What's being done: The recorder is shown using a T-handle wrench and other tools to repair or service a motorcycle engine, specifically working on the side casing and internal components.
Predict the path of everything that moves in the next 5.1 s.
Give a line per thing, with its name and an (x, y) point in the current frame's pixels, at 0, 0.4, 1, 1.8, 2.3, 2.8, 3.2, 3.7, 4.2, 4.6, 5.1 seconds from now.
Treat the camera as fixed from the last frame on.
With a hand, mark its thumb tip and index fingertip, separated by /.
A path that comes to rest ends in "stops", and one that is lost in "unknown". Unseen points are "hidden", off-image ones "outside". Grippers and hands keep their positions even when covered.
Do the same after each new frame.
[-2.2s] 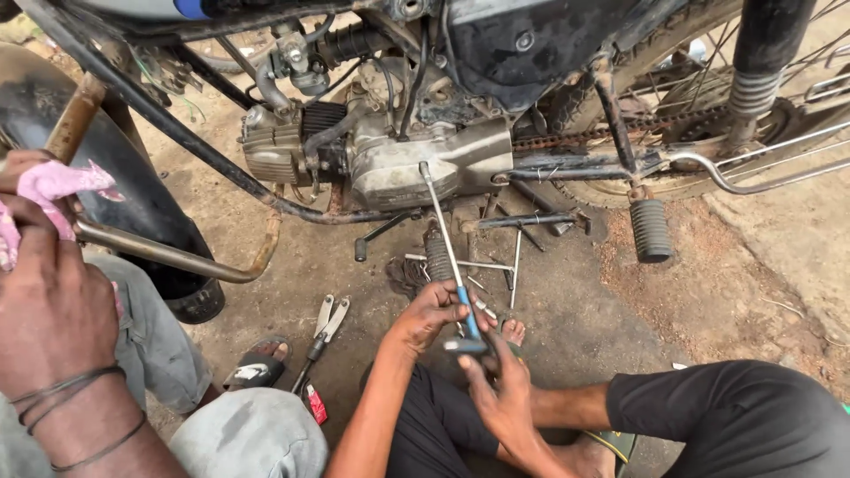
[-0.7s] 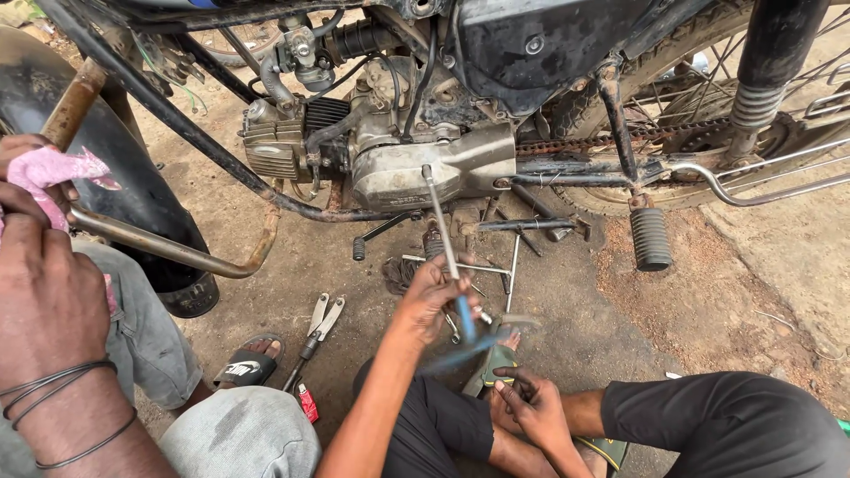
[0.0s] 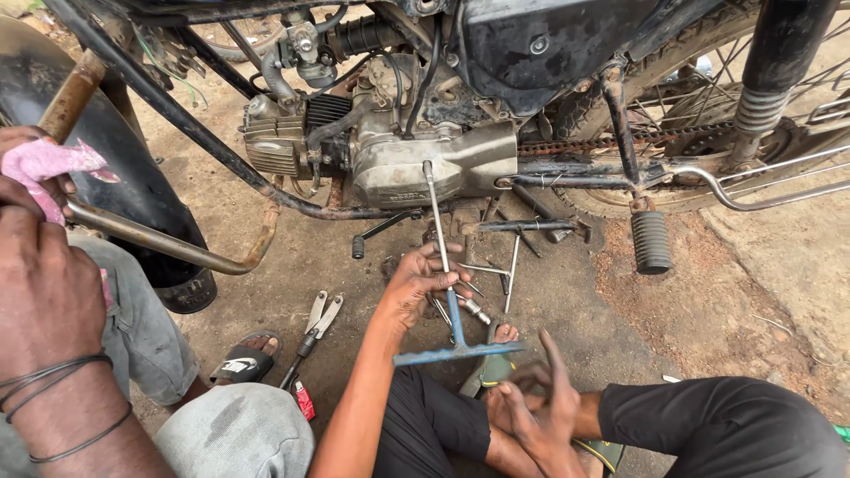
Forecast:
blue T-handle wrench: (448, 276) (463, 274) (471, 292) (478, 327) (471, 370) (456, 357) (455, 349) (456, 348) (463, 359) (478, 364) (465, 371)
long steel bolt: hidden hidden hidden (457, 278) (453, 325) (443, 334) hidden hidden hidden hidden (376, 312)
left hand: (460, 278)/(463, 249) (467, 284)/(472, 253) (415, 183)/(416, 162) (452, 301)/(444, 289) (453, 341)/(447, 335) (439, 345)/(437, 340) (403, 295)/(405, 294) (421, 302)/(421, 297) (415, 298)/(414, 301) (411, 298)/(409, 296) (372, 311)/(375, 311)
right hand: (503, 374)/(534, 334) (495, 325)/(495, 319) (497, 336)/(485, 334) (491, 355)/(481, 355) (486, 356)/(506, 333) (473, 356)/(465, 348) (495, 333)/(486, 330) (486, 343)/(496, 326) (497, 362)/(489, 372) (522, 388)/(508, 399) (522, 401)/(508, 398)

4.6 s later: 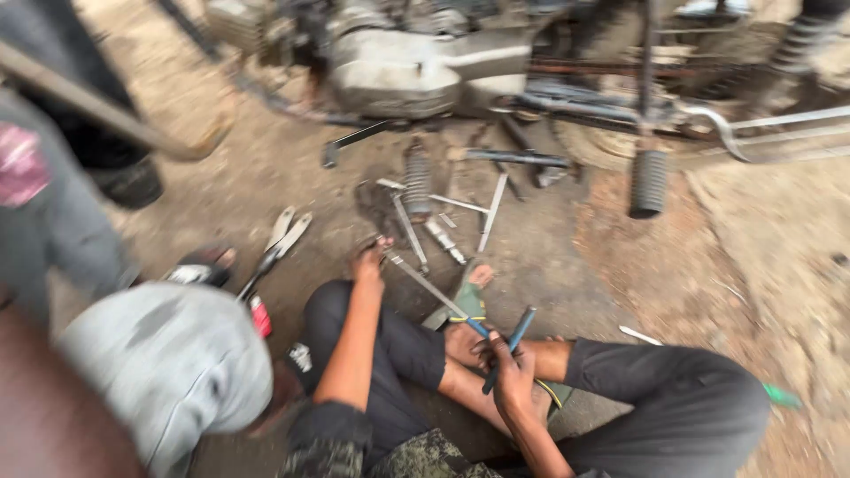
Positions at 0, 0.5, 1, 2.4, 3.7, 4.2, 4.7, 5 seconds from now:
blue T-handle wrench: (452, 307) (438, 313) (426, 314) (423, 233) (401, 187) (414, 182) (412, 192) (410, 202)
long steel bolt: hidden (345, 247) (334, 234) (396, 101) hidden hidden hidden hidden
left hand: (383, 239)/(382, 237) (341, 247)/(344, 247) (336, 241)/(340, 237) (395, 115)/(394, 109) (378, 249)/(389, 225) (384, 238)/(378, 216) (390, 252)/(380, 233) (379, 271)/(379, 252)
right hand: (495, 332)/(480, 342) (496, 344)/(481, 340) (474, 358)/(469, 340) (423, 301)/(432, 267) (399, 233)/(404, 208) (407, 219)/(409, 195) (406, 234)/(407, 209) (398, 252)/(405, 226)

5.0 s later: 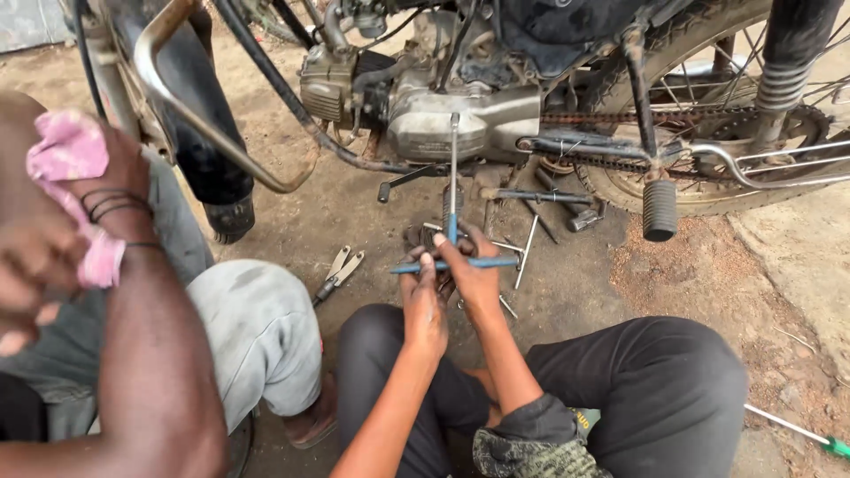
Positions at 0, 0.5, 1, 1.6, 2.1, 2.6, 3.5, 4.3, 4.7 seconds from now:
blue T-handle wrench: (453, 203) (446, 192) (472, 193) (466, 183) (461, 186) (446, 193) (454, 185) (451, 198) (462, 198)
left hand: (424, 255)/(426, 245) (414, 229)/(407, 221) (470, 213)/(468, 186) (477, 200)/(480, 195) (464, 173)/(469, 186) (448, 164)/(457, 175) (457, 200)/(469, 201) (449, 178)/(463, 185) (455, 178)/(468, 184)
right hand: (440, 240)/(449, 224) (482, 281)/(485, 266) (452, 273)/(452, 284) (488, 267)/(505, 229) (462, 279)/(491, 230) (458, 282)/(496, 230) (460, 314)/(491, 268) (472, 280)/(498, 237) (458, 262)/(455, 260)

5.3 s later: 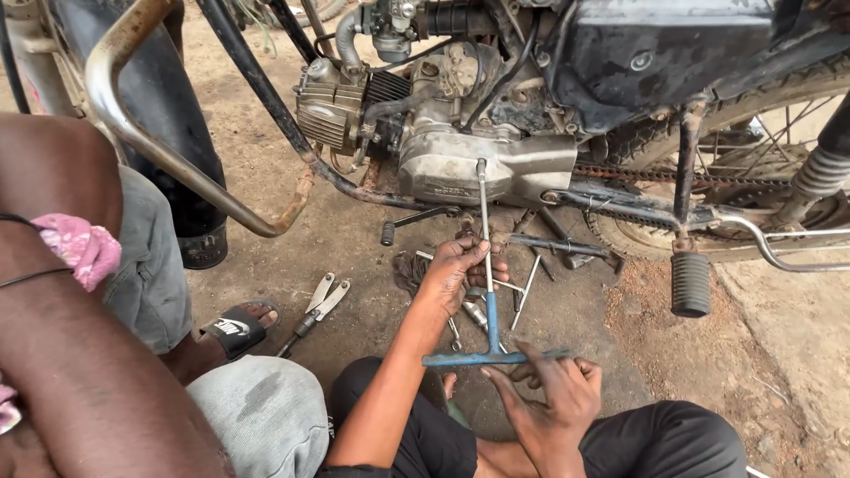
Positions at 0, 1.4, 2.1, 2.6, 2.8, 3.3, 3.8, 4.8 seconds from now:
blue T-handle wrench: (489, 276) (495, 268) (500, 273) (487, 284) (498, 284) (489, 264) (492, 257) (503, 274)
left hand: (486, 243)/(494, 250) (504, 302)/(505, 271) (515, 278)/(506, 252) (501, 272)/(501, 258) (506, 291)/(515, 272) (495, 315)/(507, 301) (495, 306)/(506, 294) (507, 317)/(509, 309)
right hand: (497, 372)/(529, 345) (529, 402)/(523, 411) (481, 406)/(498, 348) (502, 365)/(496, 379) (539, 361)/(509, 348) (542, 349)/(530, 342) (530, 359)/(529, 343) (474, 387)/(483, 369)

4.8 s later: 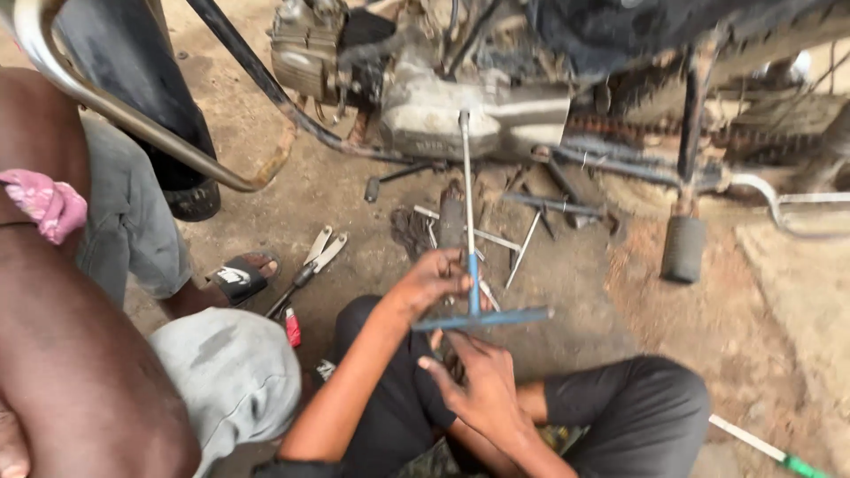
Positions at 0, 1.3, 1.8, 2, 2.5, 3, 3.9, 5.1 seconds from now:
left hand: (472, 284)/(477, 275) (471, 232)/(482, 235) (465, 260)/(476, 260) (474, 242)/(485, 248) (460, 219)/(470, 229) (474, 199)/(479, 212) (482, 281)/(503, 251) (472, 272)/(497, 212)
right hand: (430, 355)/(442, 338) (476, 327)/(490, 309) (489, 356)/(526, 313) (430, 377)/(455, 324) (462, 364)/(500, 320) (425, 373)/(444, 328) (463, 377)/(459, 351) (486, 362)/(486, 338)

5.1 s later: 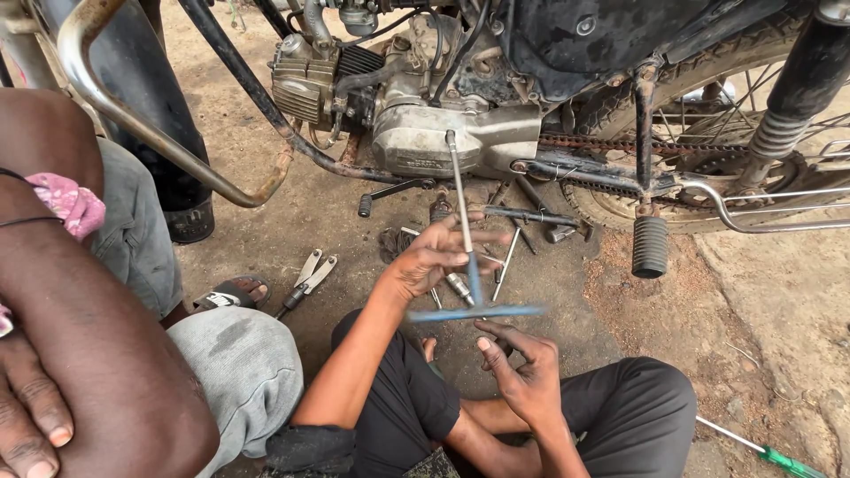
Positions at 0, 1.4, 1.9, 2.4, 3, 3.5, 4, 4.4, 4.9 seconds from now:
blue T-handle wrench: (467, 239) (468, 243) (462, 240) (476, 242) (476, 240) (463, 246) (455, 242) (471, 234) (483, 264)
left hand: (465, 257)/(485, 210) (471, 254)/(475, 206) (472, 270)/(475, 263) (474, 234)/(482, 247) (429, 133)/(365, 132) (437, 138)/(384, 114) (444, 138)/(396, 103) (442, 131)/(390, 99) (445, 126)/(395, 96)
right hand: (480, 343)/(479, 322) (461, 333)/(480, 288) (437, 346)/(432, 340) (445, 358)/(503, 301) (479, 298)/(471, 325) (452, 319)/(445, 322) (458, 301)/(417, 307) (445, 291)/(477, 235) (478, 315)/(476, 279)

